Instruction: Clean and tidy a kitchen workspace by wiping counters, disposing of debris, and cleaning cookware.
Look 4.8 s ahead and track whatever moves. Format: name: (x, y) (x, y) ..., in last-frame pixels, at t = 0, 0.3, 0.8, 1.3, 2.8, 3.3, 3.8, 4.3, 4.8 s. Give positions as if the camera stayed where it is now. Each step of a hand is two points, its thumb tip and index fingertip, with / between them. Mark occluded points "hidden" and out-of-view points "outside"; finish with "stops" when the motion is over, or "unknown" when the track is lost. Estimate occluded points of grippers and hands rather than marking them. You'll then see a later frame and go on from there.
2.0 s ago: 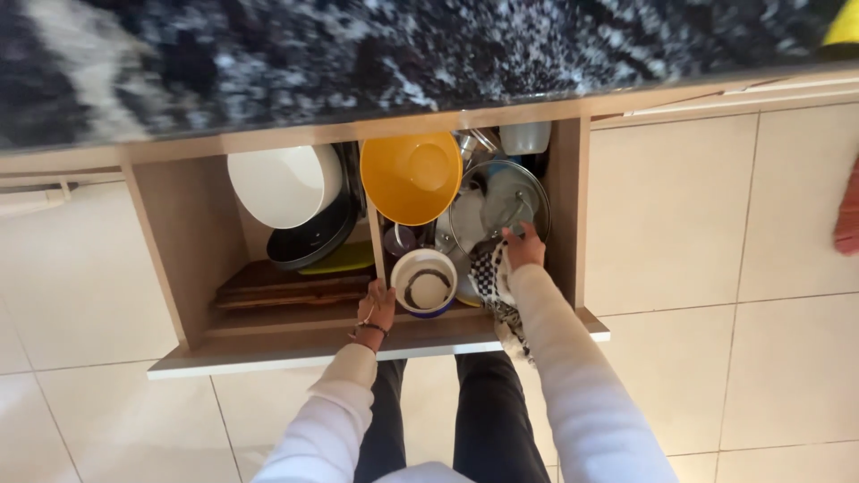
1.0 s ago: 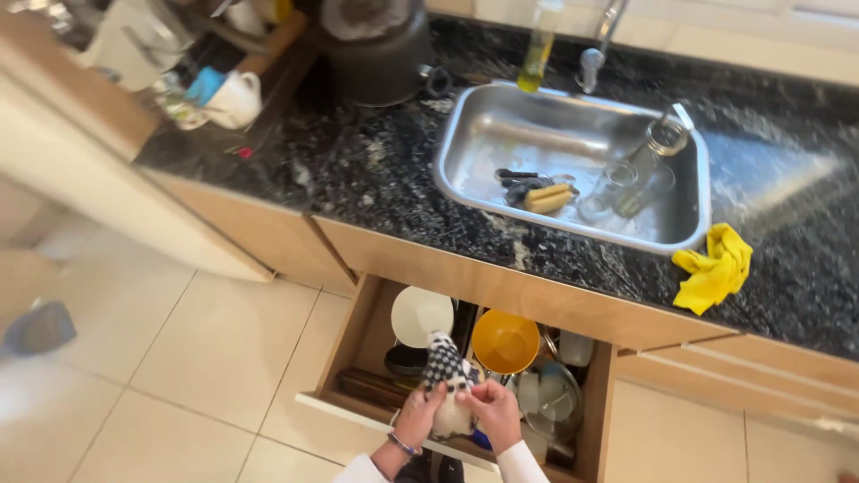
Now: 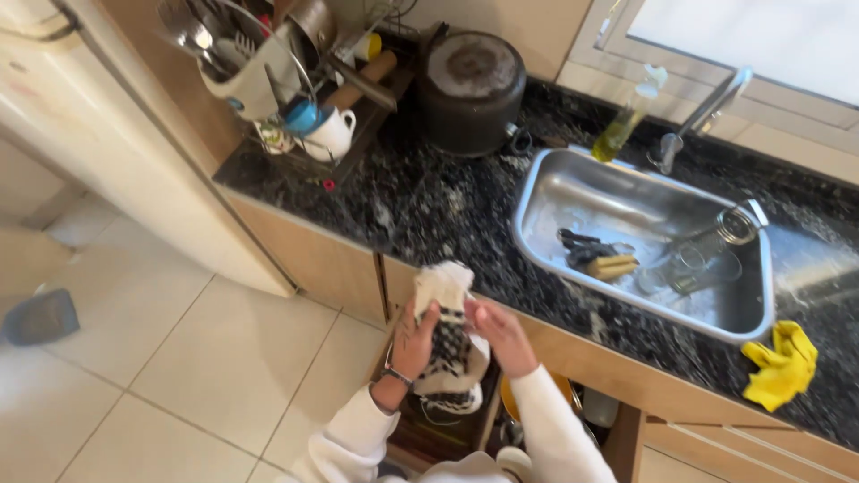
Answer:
black-and-white checkered dish towel: (448, 335) (392, 229) (398, 220) (400, 220) (451, 194) (502, 201) (501, 176) (500, 182) (457, 245)
large black two-handled pot: (471, 91) (471, 91) (476, 107) (473, 100) (569, 169) (519, 245) (528, 247) (527, 228) (536, 218)
left hand: (435, 309)/(421, 294) (398, 234)/(385, 225) (408, 245)/(405, 214) (411, 247)/(406, 214) (457, 228)/(450, 199) (504, 182)/(508, 186) (512, 206)/(503, 189) (500, 177)/(493, 162) (456, 199)/(482, 201)
right hand: (482, 312)/(469, 303) (501, 198)/(485, 198) (523, 164)/(504, 165) (528, 146)/(509, 135) (621, 204)/(641, 198) (556, 288)/(585, 302) (571, 285)/(603, 306) (577, 278)/(598, 299) (627, 276)/(633, 257)

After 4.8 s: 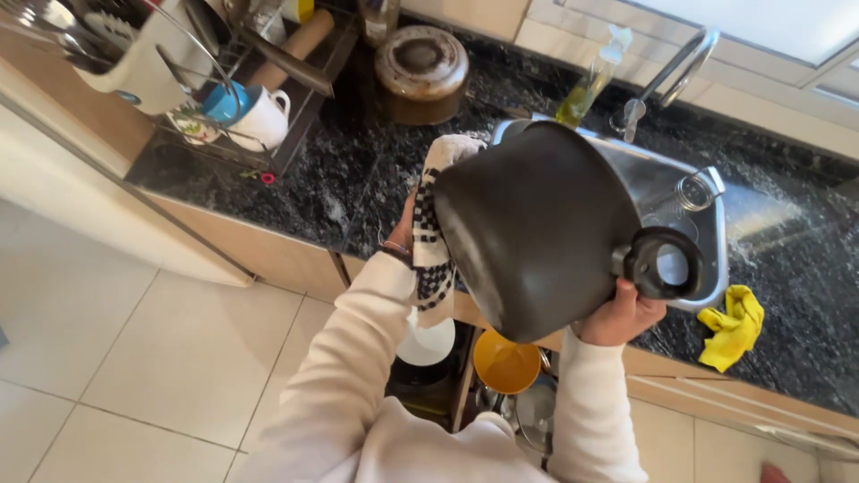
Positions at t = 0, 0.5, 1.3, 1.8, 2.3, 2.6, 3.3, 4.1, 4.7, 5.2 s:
black-and-white checkered dish towel: (435, 228) (463, 250) (410, 108) (434, 320) (344, 314) (336, 317) (494, 262) (462, 265) (470, 230) (461, 275)
large black two-handled pot: (537, 228) (568, 176) (484, 221) (507, 191) (477, 233) (461, 229) (456, 217) (472, 213) (468, 216) (479, 220)
left hand: (430, 179)/(457, 178) (449, 245)/(478, 229) (379, 137)/(419, 131) (419, 260)/(464, 266) (311, 285)/(338, 271) (298, 293)/(327, 283) (406, 256)/(416, 235) (402, 206)/(385, 175) (395, 213)/(395, 179) (401, 207)/(403, 178)
right hand: (628, 276)/(629, 250) (614, 244)/(626, 231) (550, 316)/(563, 312) (519, 269)/(554, 278) (469, 295)/(501, 297) (432, 304)/(456, 308) (535, 269)/(549, 235) (476, 261)/(443, 253) (469, 208)/(467, 205) (436, 258)/(433, 260)

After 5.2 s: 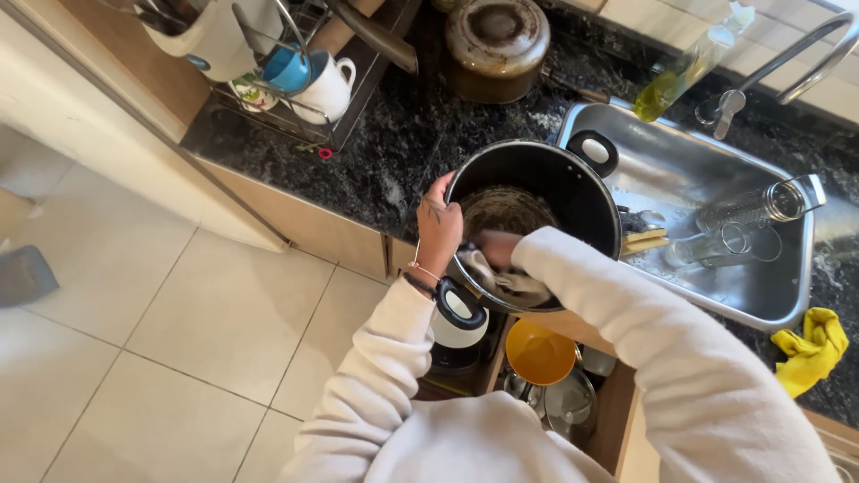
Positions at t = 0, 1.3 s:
black-and-white checkered dish towel: (499, 275) (594, 195)
left hand: (449, 206)/(453, 175) (448, 185)/(445, 167)
right hand: (475, 255)/(471, 257) (575, 228)/(567, 216)

